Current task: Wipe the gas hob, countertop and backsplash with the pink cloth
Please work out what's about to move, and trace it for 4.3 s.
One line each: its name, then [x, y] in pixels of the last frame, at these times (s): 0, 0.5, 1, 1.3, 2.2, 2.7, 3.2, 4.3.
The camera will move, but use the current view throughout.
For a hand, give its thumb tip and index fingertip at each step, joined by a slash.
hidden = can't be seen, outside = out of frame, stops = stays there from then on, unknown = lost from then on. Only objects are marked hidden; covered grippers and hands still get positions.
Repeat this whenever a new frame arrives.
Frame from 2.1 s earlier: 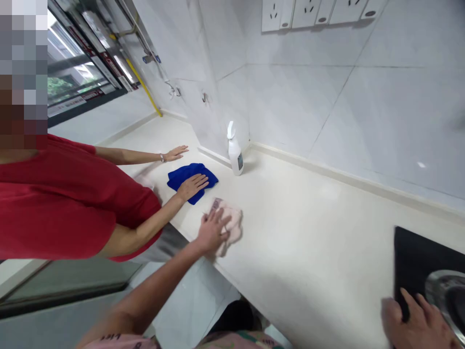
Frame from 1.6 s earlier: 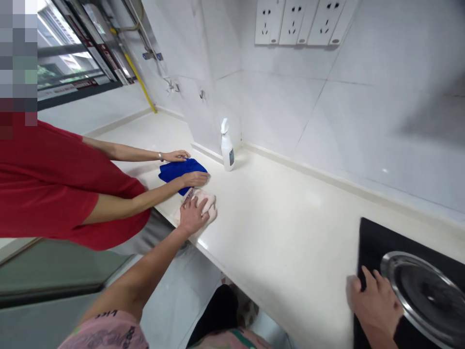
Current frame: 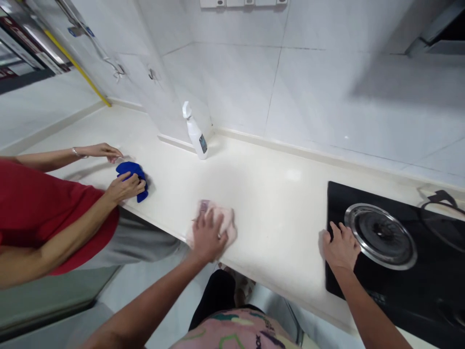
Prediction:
pink cloth: [214, 224] [286, 244] [282, 245] [269, 233] [309, 261] [311, 219] [305, 226] [309, 252]
left hand: [223, 232]/[221, 216] [301, 272]/[304, 250] [203, 213]/[203, 203] [203, 212]/[202, 202] [202, 213]/[201, 203] [202, 213]/[201, 203] [202, 211]/[201, 202] [204, 209]/[203, 200]
right hand: [327, 232]/[331, 224] [327, 232]/[330, 224] [258, 249]/[265, 235] [243, 245]/[250, 232] [287, 271]/[296, 257] [294, 215]/[304, 209] [286, 223]/[297, 218] [284, 248]/[295, 242]

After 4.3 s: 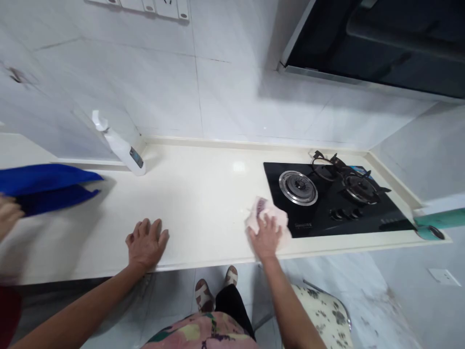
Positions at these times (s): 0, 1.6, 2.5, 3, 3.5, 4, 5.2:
pink cloth: [267, 222] [251, 239] [321, 201] [309, 179] [285, 170] [275, 190] [290, 207]
right hand: [250, 229]/[256, 220] [255, 236]/[255, 230] [315, 197]/[321, 194] [310, 170]/[305, 173] [277, 169]/[279, 166] [264, 193]/[266, 185] [282, 210]/[285, 203]

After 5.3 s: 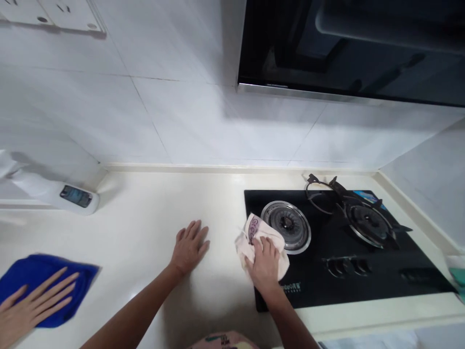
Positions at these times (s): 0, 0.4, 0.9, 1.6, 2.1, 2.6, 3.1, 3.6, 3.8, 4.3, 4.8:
pink cloth: [262, 246] [251, 198] [226, 227] [225, 217] [221, 192] [142, 198] [227, 247] [129, 231] [116, 254] [206, 250] [132, 262]
left hand: [205, 241]/[206, 228] [204, 242]/[206, 229] [202, 242]/[200, 224] [240, 232]/[238, 213] [232, 198]/[228, 186] [155, 196]/[149, 189] [232, 272]/[233, 248] [156, 244]/[151, 233] [139, 258]/[134, 246] [211, 278]/[214, 252] [134, 269]/[138, 251]
right hand: [250, 253]/[254, 239] [240, 200]/[246, 190] [218, 228]/[218, 216] [244, 237]/[245, 224] [247, 240]/[246, 226] [246, 241]/[247, 226] [250, 243]/[249, 228] stops

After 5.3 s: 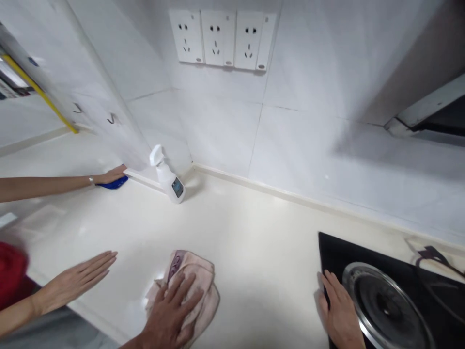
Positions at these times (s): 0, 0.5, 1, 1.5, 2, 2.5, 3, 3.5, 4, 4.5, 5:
pink cloth: [185, 290] [274, 286] [262, 277] [262, 277] [258, 266] [304, 264] [282, 294] [302, 276] [252, 273] [296, 254] [243, 207]
left hand: [188, 318]/[204, 293] [283, 327]/[291, 297] [214, 253]/[218, 236] [202, 244]/[201, 229] [200, 242]/[200, 228] [200, 240]/[200, 227] unknown
right hand: [319, 296]/[320, 275] [325, 294]/[322, 276] [325, 295]/[322, 275] [326, 295]/[323, 277] [234, 290]/[238, 272] [286, 279]/[293, 267] [291, 307]/[293, 296] [331, 327]/[334, 315] [241, 295]/[250, 275] [294, 257]/[302, 247] [235, 212]/[242, 201]

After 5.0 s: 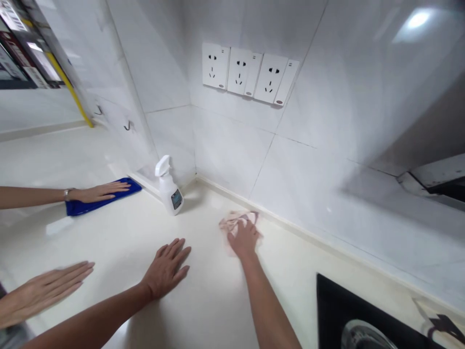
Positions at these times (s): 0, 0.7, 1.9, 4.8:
pink cloth: [240, 230] [220, 194] [346, 260] [301, 234]
right hand: [231, 234]/[240, 223] [218, 202]/[219, 191] [340, 257]/[351, 253] [298, 242]/[303, 229]

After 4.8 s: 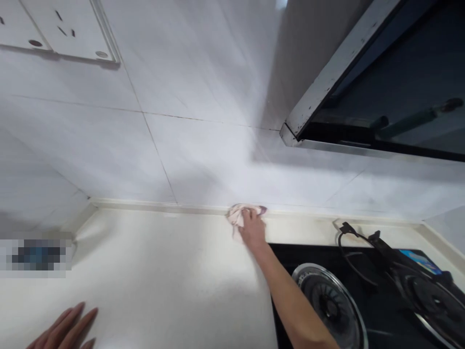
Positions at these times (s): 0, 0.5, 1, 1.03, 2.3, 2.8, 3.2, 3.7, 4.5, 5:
pink cloth: [244, 217] [320, 229] [276, 226] [270, 227] [240, 225] [317, 222] [323, 223] [283, 216] [153, 224] [195, 101]
right hand: [243, 227]/[244, 212] [314, 224]/[324, 223] [266, 228]/[273, 224] [260, 228]/[266, 224] [243, 232]/[244, 222] [320, 223]/[328, 221] [318, 218]/[333, 217] [278, 215]/[294, 220] [153, 214]/[163, 207] [177, 118]/[192, 99]

